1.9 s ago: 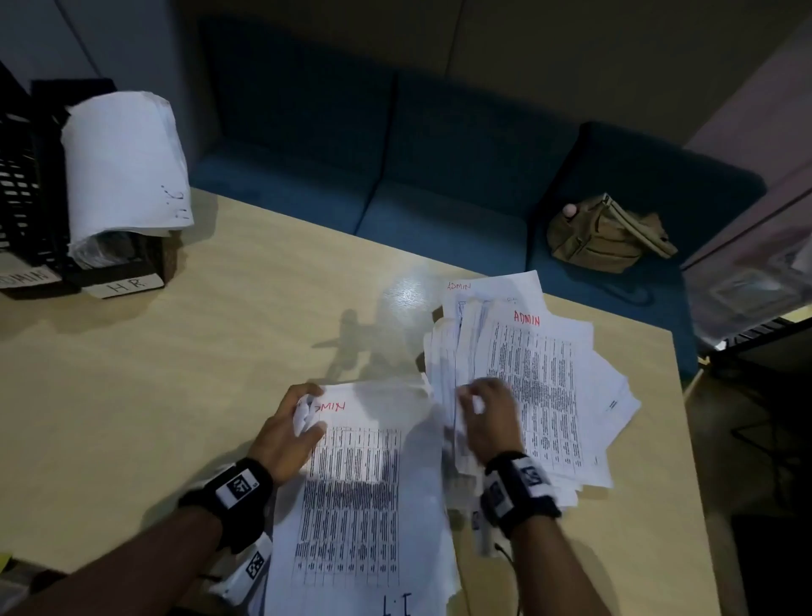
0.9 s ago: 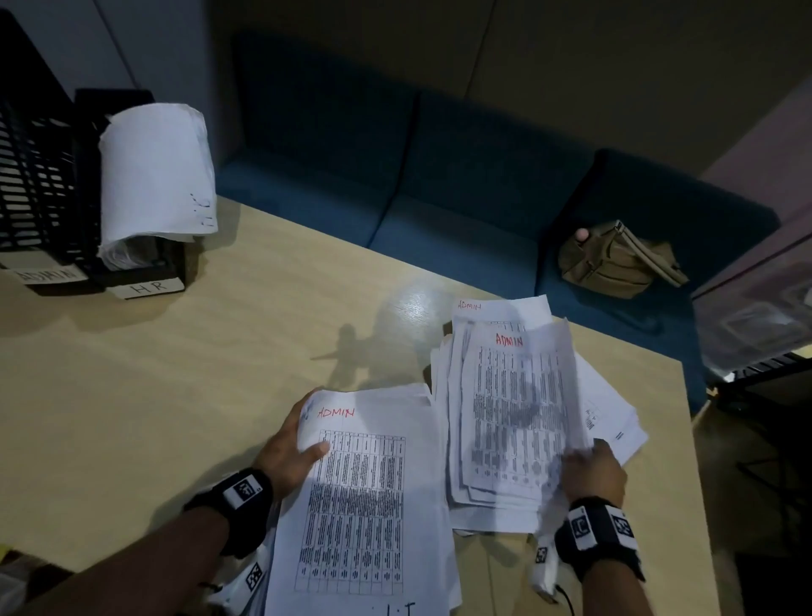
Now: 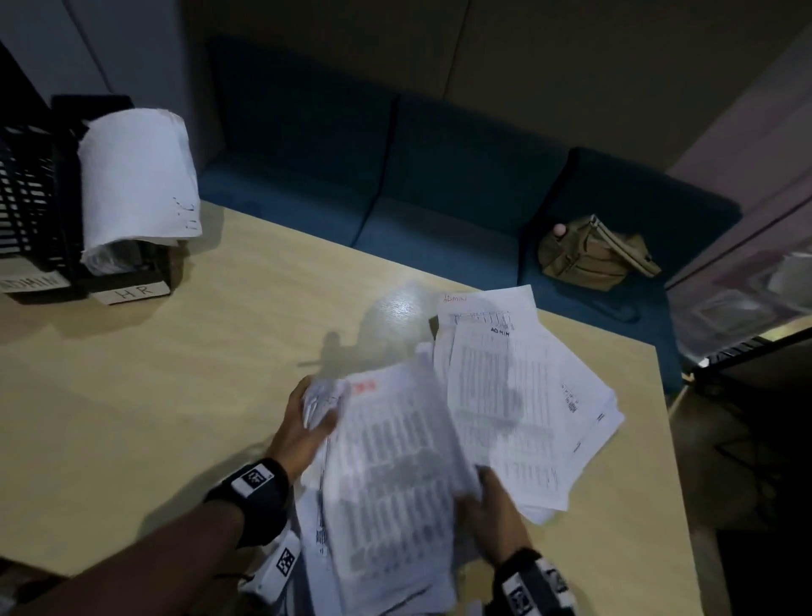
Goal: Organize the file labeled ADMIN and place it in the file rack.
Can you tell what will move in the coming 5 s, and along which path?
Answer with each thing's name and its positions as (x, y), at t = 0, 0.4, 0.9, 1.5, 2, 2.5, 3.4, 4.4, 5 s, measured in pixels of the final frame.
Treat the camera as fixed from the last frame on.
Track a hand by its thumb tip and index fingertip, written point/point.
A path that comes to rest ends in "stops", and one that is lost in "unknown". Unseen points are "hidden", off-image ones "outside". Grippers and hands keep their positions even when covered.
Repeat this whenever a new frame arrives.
thick stack of ADMIN papers: (343, 508) (374, 501) (390, 504) (380, 500) (380, 501) (378, 496) (362, 472) (366, 469) (374, 464)
printed sheets with red ADMIN heading: (393, 483) (374, 501) (390, 504) (380, 500) (380, 501) (378, 496) hidden hidden hidden
faintly printed sheets with black ADMIN heading: (507, 406) (507, 406) (507, 406) (544, 425) (545, 433) (548, 416) (367, 401) (373, 422) (393, 403)
loose printed sheets with red ADMIN headings: (488, 305) (488, 305) (488, 305) (488, 305) (488, 305) (488, 305) (488, 305) (488, 305) (496, 380)
left hand: (334, 410)/(313, 375) (342, 428)/(352, 389) (371, 451)/(370, 397) (342, 448)/(348, 415) (346, 451)/(351, 414) (342, 445)/(347, 417) (337, 397)/(310, 368) (354, 397)/(339, 375) (327, 383)/(319, 353)
right hand: (456, 497)/(458, 479) (427, 424)/(440, 382) (431, 398)/(434, 397) (547, 459)/(600, 468) (550, 474)/(594, 481) (612, 466)/(616, 461) (418, 458)/(444, 428) (414, 453)/(437, 418) (479, 384)/(488, 364)

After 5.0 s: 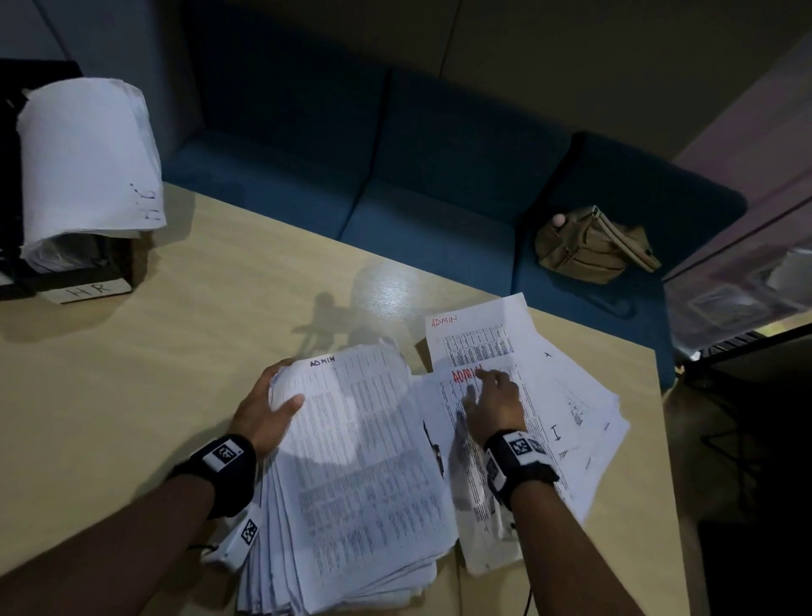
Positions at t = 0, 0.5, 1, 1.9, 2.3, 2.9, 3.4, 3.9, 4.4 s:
thick stack of ADMIN papers: (355, 483) (346, 478) (347, 478) (327, 488) (341, 490) (352, 478) stops
faintly printed sheets with black ADMIN heading: (362, 472) (352, 472) (355, 473) (321, 483) hidden hidden hidden hidden hidden
loose printed sheets with red ADMIN headings: (488, 425) (490, 412) (495, 448) (424, 455) (356, 478) (367, 447) stops
printed sheets marked ADMIN and I.T: (577, 406) (577, 406) (577, 406) (577, 406) (577, 406) (577, 406) (533, 459) (577, 548) (575, 509)
left hand: (305, 394)/(296, 361) (304, 395)/(306, 359) (303, 395)/(304, 360) (294, 368)/(293, 351) (292, 398)/(302, 363) (333, 394)/(315, 358) (316, 413)/(316, 359) (311, 418)/(307, 363) (312, 416)/(304, 365)
right hand: (470, 394)/(480, 371) (422, 375)/(430, 351) (526, 406)/(555, 391) (481, 412)/(475, 452) (424, 453)/(435, 432) (425, 393)/(423, 392) (536, 514)/(587, 520) (640, 514)/(637, 504) (449, 467)/(479, 412)

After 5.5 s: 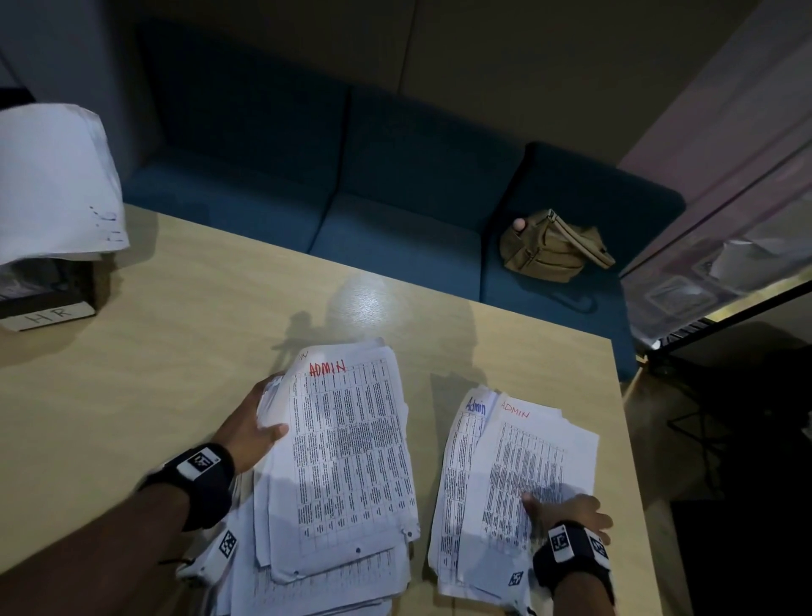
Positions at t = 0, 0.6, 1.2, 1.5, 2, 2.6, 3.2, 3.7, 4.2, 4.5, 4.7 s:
loose printed sheets with red ADMIN headings: (343, 455) (343, 454) (343, 454) (341, 457) (339, 371) stops
printed sheets marked ADMIN and I.T: (527, 489) (529, 489) (534, 436) (533, 411) (350, 480) (344, 493) (341, 491) stops
printed sheets with blue Admin heading: (459, 470) (459, 470) (459, 470) (459, 470) (459, 470) (499, 503) (489, 506) (490, 505) (486, 500) (495, 490) (527, 487)
left hand: (286, 425)/(278, 375) (286, 426)/(278, 377) (286, 425)/(279, 378) (287, 429)/(289, 371) (280, 401)/(275, 379) (293, 439)/(275, 392) (290, 426)/(278, 396) stops
right hand: (523, 497)/(585, 515) (532, 506)/(598, 522) (601, 418)/(605, 435) (577, 401)/(577, 410) (425, 437)/(421, 414) (487, 469)/(483, 467) (519, 488)/(541, 490) (532, 492)/(547, 489) (539, 489)/(544, 493) (557, 468)/(568, 480) (583, 446)/(584, 450)

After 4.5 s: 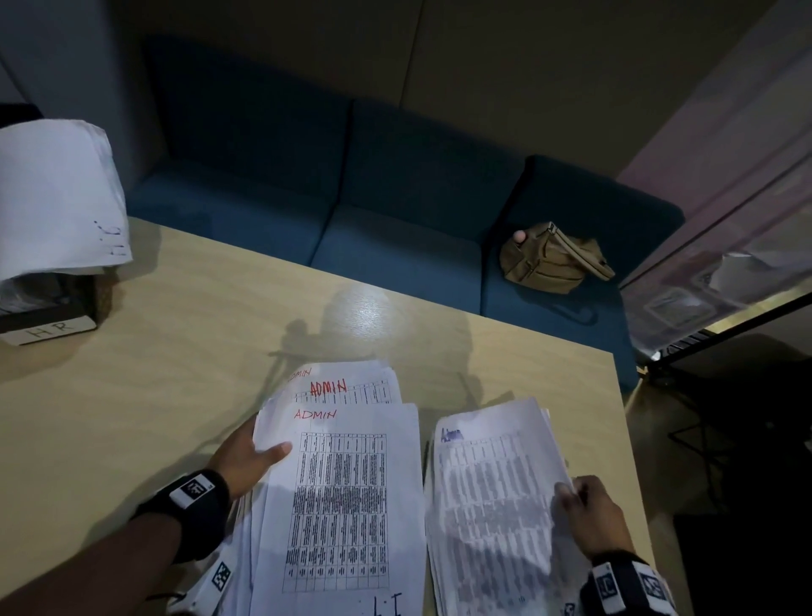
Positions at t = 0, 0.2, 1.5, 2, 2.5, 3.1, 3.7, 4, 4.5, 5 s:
printed sheets with blue Admin heading: (499, 508) (535, 509) hidden (500, 484) (440, 344) stops
creased table sheets with red ADMIN heading: hidden (448, 512) (448, 512) (535, 492) (551, 533) (557, 514) (533, 502) (540, 520) (497, 455) (333, 507)
printed sheet with red ADMIN heading: hidden hidden hidden hidden (526, 399) (526, 399) (526, 399) (526, 399) (526, 399) (458, 350)
left hand: (291, 443)/(276, 413) (290, 443)/(277, 411) (290, 444)/(276, 409) (289, 446)/(276, 412) (287, 445)/(277, 411) (289, 444)/(276, 412) (283, 447)/(280, 413) (284, 447)/(284, 418) (284, 445)/(285, 416) (300, 458)/(280, 414)
right hand: (562, 486)/(572, 499) (588, 465)/(589, 468) unknown

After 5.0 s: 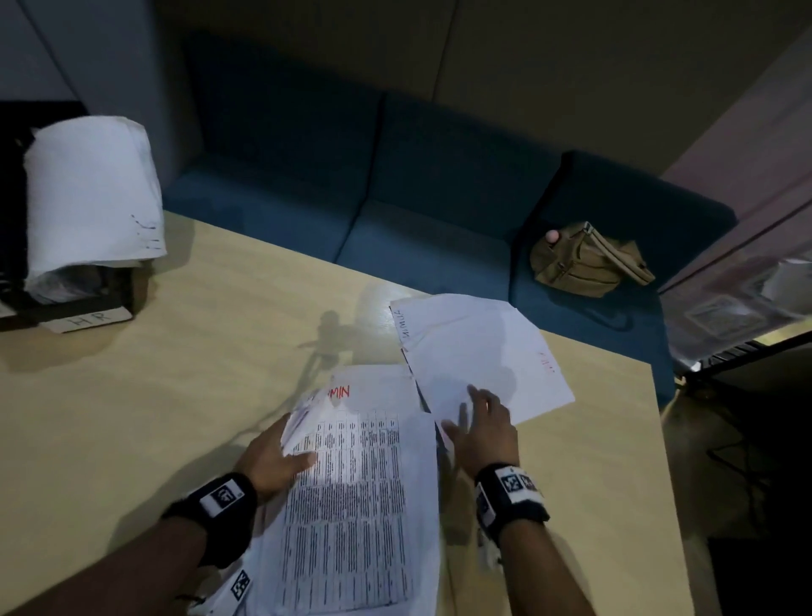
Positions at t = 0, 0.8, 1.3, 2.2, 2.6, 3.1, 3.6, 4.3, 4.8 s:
thick stack of ADMIN papers: (349, 502) (340, 506) (342, 506) (325, 491) (326, 510) (316, 505) (323, 485) (347, 469) (356, 472)
creased table sheets with red ADMIN heading: (351, 508) (341, 510) (340, 510) (318, 498) (306, 545) (276, 542) (306, 487) hidden hidden
printed sheet with red ADMIN heading: (488, 365) (309, 544) (401, 384) (390, 417) (343, 406) (354, 457) (382, 413) (351, 449) (354, 464)
left hand: (320, 457)/(302, 411) (291, 447)/(297, 419) (289, 448)/(298, 419) (288, 431)/(293, 417) (298, 430)/(296, 418) (293, 456)/(294, 441) (273, 425)/(276, 420) (307, 443)/(287, 421) (309, 433)/(295, 429)
right hand: (443, 421)/(472, 387) (460, 437)/(460, 443) (493, 379)/(486, 382) (476, 440)/(483, 423) (396, 436)/(398, 393) (375, 399)/(370, 393) (475, 396)/(473, 389) (443, 445)/(445, 436) (558, 355)/(557, 358)

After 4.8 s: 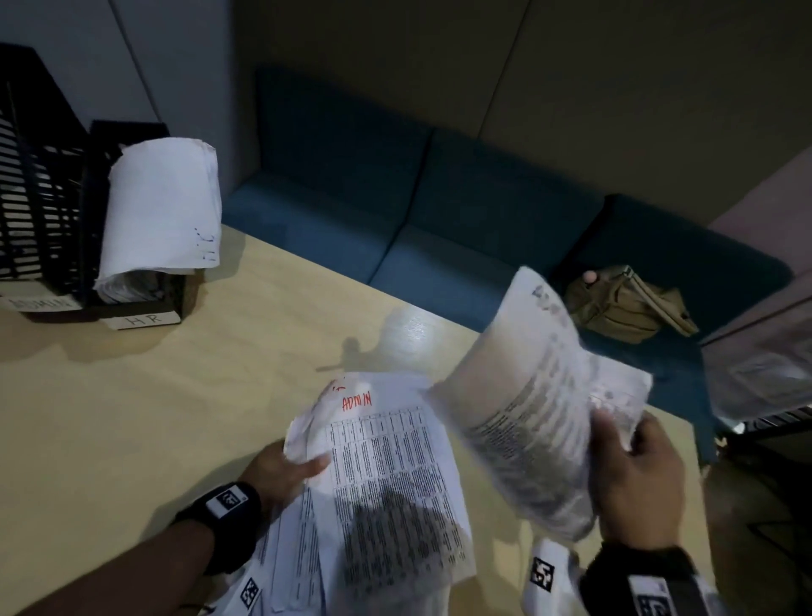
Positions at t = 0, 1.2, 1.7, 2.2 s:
thick stack of ADMIN papers: (374, 502) (373, 498) (406, 475) (402, 473)
printed sheets with blue Admin heading: (533, 406) (381, 509) (411, 499) (402, 506)
left hand: (333, 455)/(318, 449) (333, 468)/(327, 429) (368, 444)/(361, 400) (348, 487)/(349, 398)
right hand: (598, 408)/(596, 411) (438, 446)/(449, 445) (473, 448)/(482, 454) (433, 480)/(493, 458)

